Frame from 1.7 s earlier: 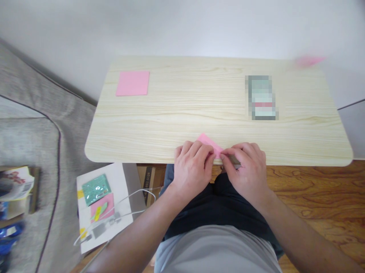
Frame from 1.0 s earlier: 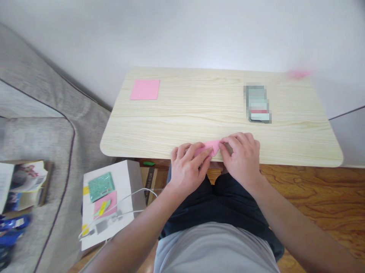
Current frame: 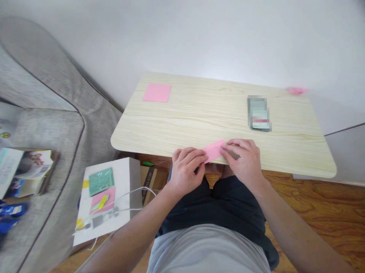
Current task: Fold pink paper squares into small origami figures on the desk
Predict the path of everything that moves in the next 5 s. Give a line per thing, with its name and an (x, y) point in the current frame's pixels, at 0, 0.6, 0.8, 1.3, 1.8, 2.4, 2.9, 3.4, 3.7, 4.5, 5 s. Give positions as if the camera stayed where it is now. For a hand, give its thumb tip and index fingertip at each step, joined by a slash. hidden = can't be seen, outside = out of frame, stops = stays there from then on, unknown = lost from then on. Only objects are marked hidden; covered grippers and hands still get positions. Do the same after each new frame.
partly folded pink paper: (214, 151) (215, 151) (220, 146) (224, 137) stops
left hand: (203, 163)/(209, 160) (206, 161)/(210, 160) (215, 156)/(217, 157) (218, 145)/(219, 147) (212, 142)/(212, 144) (214, 139)/(212, 140) (214, 139)/(212, 140) (214, 139)/(212, 139) (212, 139)/(213, 139) (213, 138)/(214, 139) (213, 140)/(217, 141)
right hand: (223, 150)/(223, 148) (225, 155)/(224, 151) (230, 148)/(228, 148) (223, 149)/(222, 147) (221, 144)/(222, 144) (221, 142)/(222, 143) (220, 142)/(223, 143) (220, 141)/(223, 142) (220, 143)/(221, 139) (220, 141)/(223, 140) (223, 141)/(226, 135)

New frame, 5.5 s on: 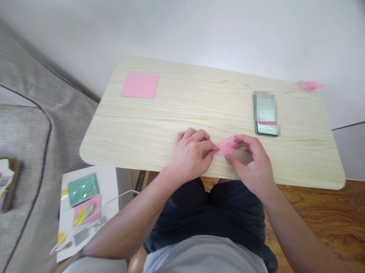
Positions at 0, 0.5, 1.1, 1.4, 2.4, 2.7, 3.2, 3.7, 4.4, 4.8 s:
partly folded pink paper: (226, 146) (228, 149) (228, 154) (230, 154) (228, 151) (228, 150) (231, 149) (231, 153) (226, 158) (228, 163)
left hand: (213, 151)/(218, 151) (216, 151)/(219, 151) (221, 156)/(217, 149) (221, 162)/(220, 156) (218, 159)/(215, 162) (219, 158)/(216, 162) (220, 158)/(223, 158) (218, 159)/(223, 158) (226, 171)/(230, 165) (220, 166)/(223, 162)
right hand: (231, 155)/(236, 138) (227, 171)/(231, 154) (224, 180)/(231, 160) (233, 169)/(234, 159) (224, 157)/(225, 157) (226, 157)/(226, 157) (229, 158)/(231, 158) (235, 162)/(238, 151) (233, 158)/(224, 155) (235, 158)/(230, 157)

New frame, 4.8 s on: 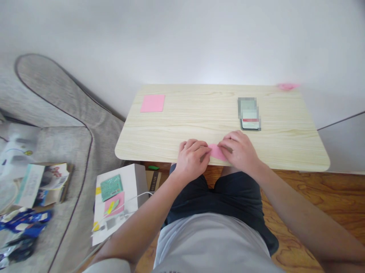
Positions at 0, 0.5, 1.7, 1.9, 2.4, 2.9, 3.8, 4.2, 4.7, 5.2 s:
partly folded pink paper: (216, 152) (221, 157) (223, 156) (223, 157) (223, 156) (224, 155) (229, 150) (227, 156) (228, 155) (227, 148)
left hand: (209, 154)/(212, 151) (222, 162)/(224, 156) (223, 161)/(223, 159) (223, 161)/(223, 160) (223, 159)/(223, 159) (224, 160)/(224, 158) (228, 155)/(229, 152) (229, 157)/(230, 152) (231, 157)/(230, 152) (224, 155)/(228, 152)
right hand: (221, 148)/(218, 148) (227, 166)/(224, 160) (230, 163)/(227, 161) (230, 163)/(227, 161) (230, 163)/(227, 161) (229, 161)/(227, 160) (230, 151)/(231, 145) (232, 153)/(232, 145) (234, 152)/(235, 140) (231, 151)/(233, 150)

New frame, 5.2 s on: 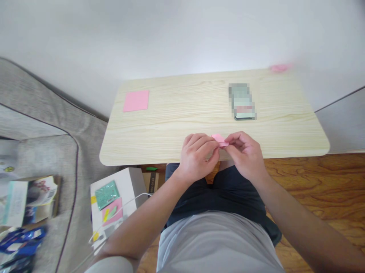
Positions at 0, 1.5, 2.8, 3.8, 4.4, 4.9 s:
right hand: (224, 145)/(226, 143) (227, 151)/(226, 151) stops

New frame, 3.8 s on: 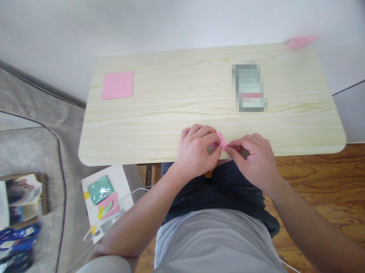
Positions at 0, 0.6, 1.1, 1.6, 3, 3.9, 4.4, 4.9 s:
partly folded pink paper: (221, 141) (222, 142) (221, 142) (222, 145) (217, 150) (214, 147) stops
left hand: (220, 145)/(219, 147) (221, 145)/(219, 147) (219, 146)/(219, 146) (217, 147)/(220, 147) (205, 159)/(208, 159) stops
right hand: (228, 148)/(229, 149) (227, 148)/(229, 149) (224, 148)/(230, 148) (227, 151)/(229, 148) (235, 153)/(230, 147) (229, 147)/(225, 144) (231, 144)/(228, 139) (232, 141)/(226, 137)

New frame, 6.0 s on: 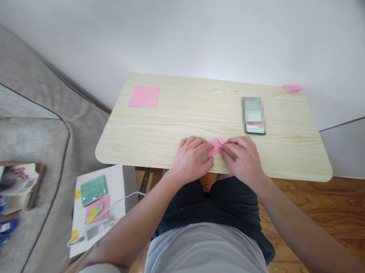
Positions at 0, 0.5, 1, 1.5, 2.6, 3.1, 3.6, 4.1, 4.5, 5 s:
left hand: (210, 157)/(214, 149) (207, 155)/(213, 149) (207, 155)/(213, 148) (208, 155)/(212, 148) (208, 156)/(210, 157) (207, 158)/(212, 155) (209, 153)/(211, 154) stops
right hand: (223, 151)/(220, 149) (236, 144)/(230, 136) (231, 148)/(225, 144) (228, 149)/(223, 147) (216, 158)/(214, 155) stops

